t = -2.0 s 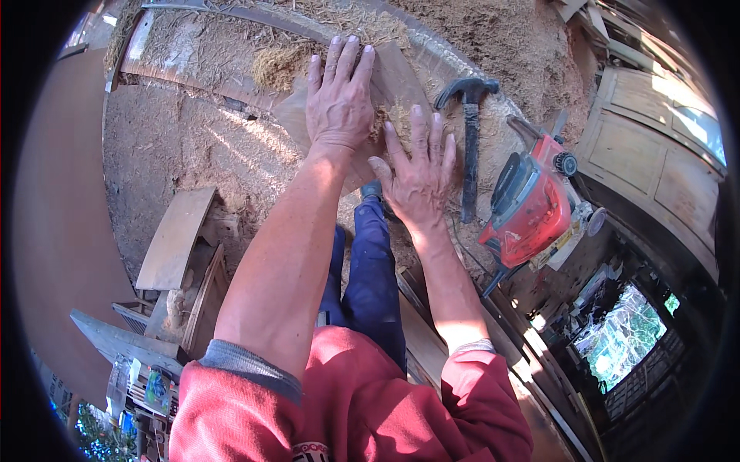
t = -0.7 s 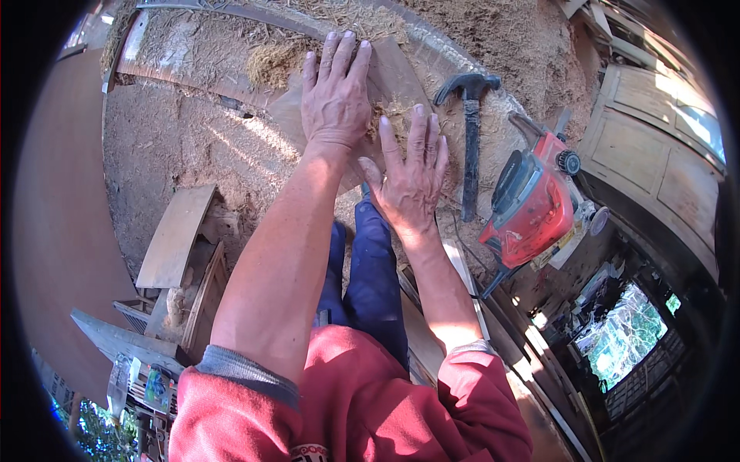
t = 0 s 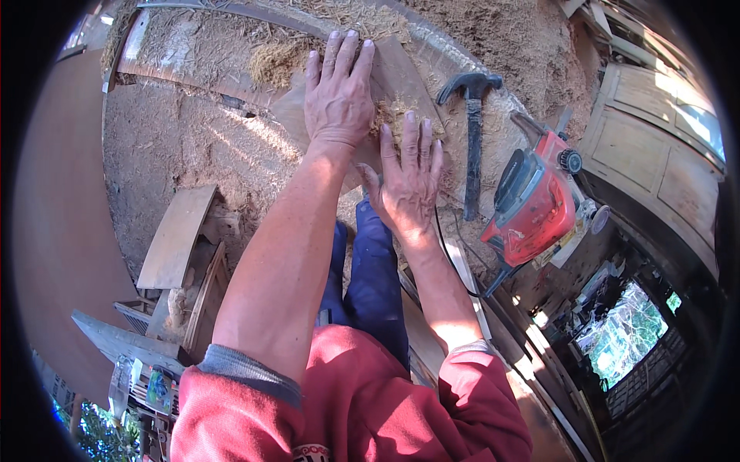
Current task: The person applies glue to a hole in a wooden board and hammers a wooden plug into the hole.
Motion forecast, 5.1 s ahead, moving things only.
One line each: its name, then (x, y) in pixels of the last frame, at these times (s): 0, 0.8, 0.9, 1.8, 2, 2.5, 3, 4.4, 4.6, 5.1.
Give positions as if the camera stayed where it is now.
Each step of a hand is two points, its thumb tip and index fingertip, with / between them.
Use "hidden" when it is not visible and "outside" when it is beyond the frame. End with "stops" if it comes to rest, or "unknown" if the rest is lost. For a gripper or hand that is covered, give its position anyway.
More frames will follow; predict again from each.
left hand: (360, 77)/(369, 43) (357, 76)/(369, 40) (356, 76)/(368, 40) (356, 74)/(368, 40) (355, 73)/(367, 41) (356, 77)/(365, 42) (357, 76)/(368, 41) (360, 82)/(365, 45) (345, 65)/(336, 28) (312, 274)/(317, 270)
right hand: (363, 166)/(387, 125) (370, 185)/(390, 143) (374, 177)/(402, 135) (374, 179)/(404, 137) (379, 178)/(407, 135) (373, 185)/(382, 144) (381, 184)/(402, 143) (393, 225)/(404, 212) (373, 255)/(377, 237) (191, 313)/(166, 306)

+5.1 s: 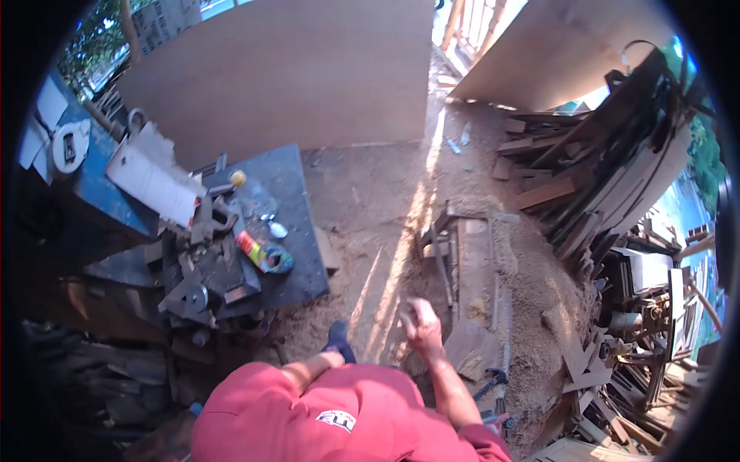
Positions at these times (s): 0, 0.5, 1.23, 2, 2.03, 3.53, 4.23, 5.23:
small white glue bottle: (277, 230) (277, 230) (288, 228) (472, 384) (473, 383) (486, 374) (489, 377) (492, 375)
left hand: (345, 365)/(345, 368) (300, 356)/(299, 356) (345, 343)/(345, 342) (493, 323)/(498, 314) (493, 325)/(499, 315) unknown
right hand: (404, 313)/(411, 300) (312, 244)/(312, 217) (302, 236)/(301, 222) (461, 382)/(468, 384) (462, 382)/(468, 384) (477, 376)/(484, 377) (481, 377)/(486, 379) (486, 376)/(489, 377)

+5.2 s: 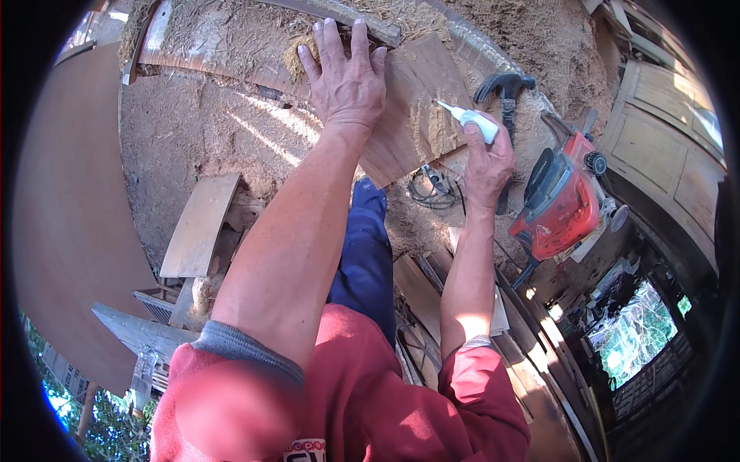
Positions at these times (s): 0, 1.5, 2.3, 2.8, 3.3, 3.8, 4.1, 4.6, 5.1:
small white glue bottle: (475, 124) hidden (475, 128) (477, 130) (478, 129) (477, 134) (478, 134) (471, 146) (466, 149)

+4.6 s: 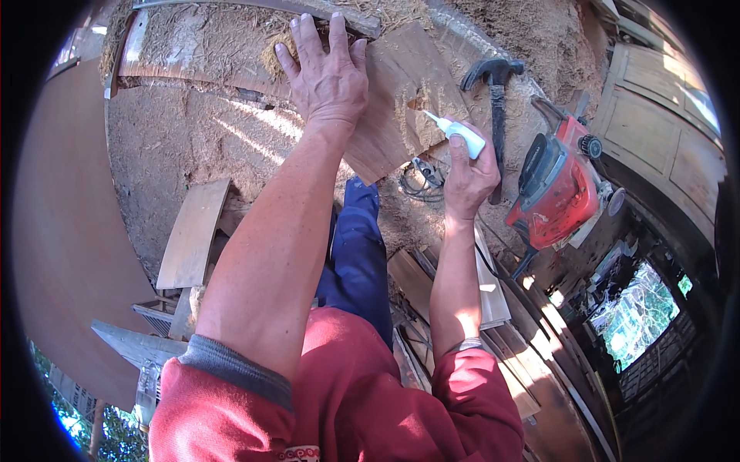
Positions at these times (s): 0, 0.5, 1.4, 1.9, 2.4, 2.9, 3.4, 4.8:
small white glue bottle: (460, 135) (456, 139) (457, 143) (461, 144) (458, 148) (460, 150) (464, 154) (465, 156)
right hand: (454, 134)/(462, 126) (445, 135)/(456, 130) (450, 139)/(458, 134) (455, 141)/(461, 136) (453, 144)/(459, 136) (454, 146)/(461, 138) (459, 150)/(463, 141) (461, 151)/(464, 141)

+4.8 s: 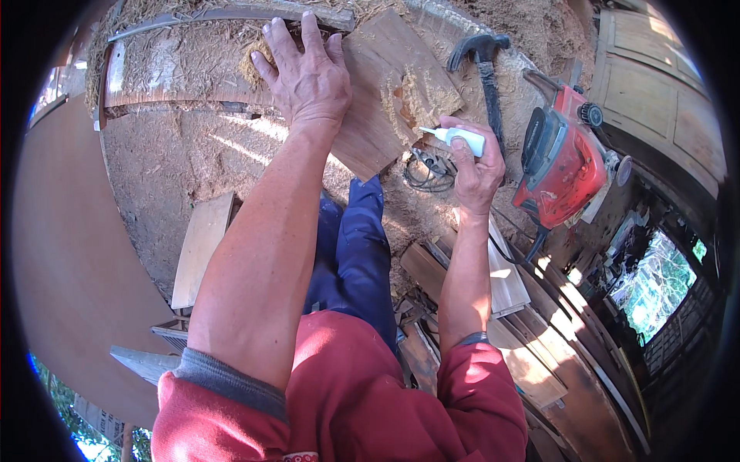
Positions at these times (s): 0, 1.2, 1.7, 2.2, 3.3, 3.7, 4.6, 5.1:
small white glue bottle: (461, 140) (461, 142) (464, 140) (463, 123) (461, 125) (463, 129) (461, 121) (466, 122)
right hand: (456, 136)/(458, 125) (455, 140)/(456, 127) (457, 138)/(459, 126) (456, 123)/(459, 110) (452, 125)/(456, 112) (455, 129)/(458, 116) (454, 122)/(457, 109) (460, 122)/(462, 111)

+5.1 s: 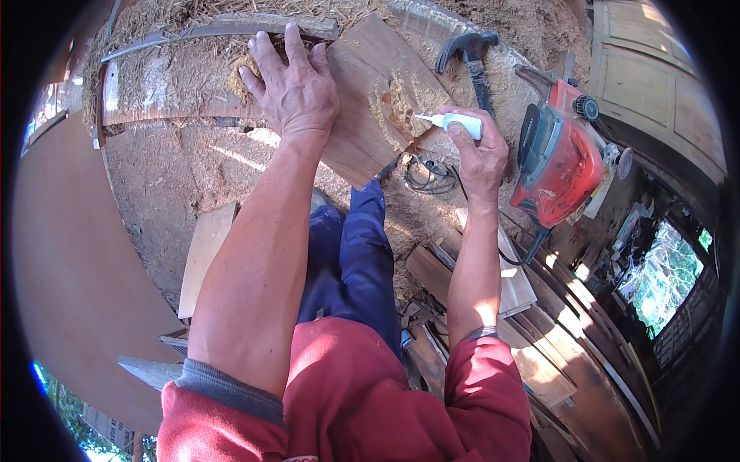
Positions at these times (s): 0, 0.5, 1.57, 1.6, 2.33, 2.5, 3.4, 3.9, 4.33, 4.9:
small white glue bottle: (458, 124) (462, 130) (454, 114) (454, 114) (450, 110) (448, 108) (436, 98) stops
right hand: (451, 123)/(453, 112) (456, 128)/(456, 116) (445, 114)/(447, 100) (445, 114)/(448, 100) (443, 112)/(447, 99) (439, 111)/(444, 97) (426, 103)/(432, 91) (427, 97)/(433, 89) stops

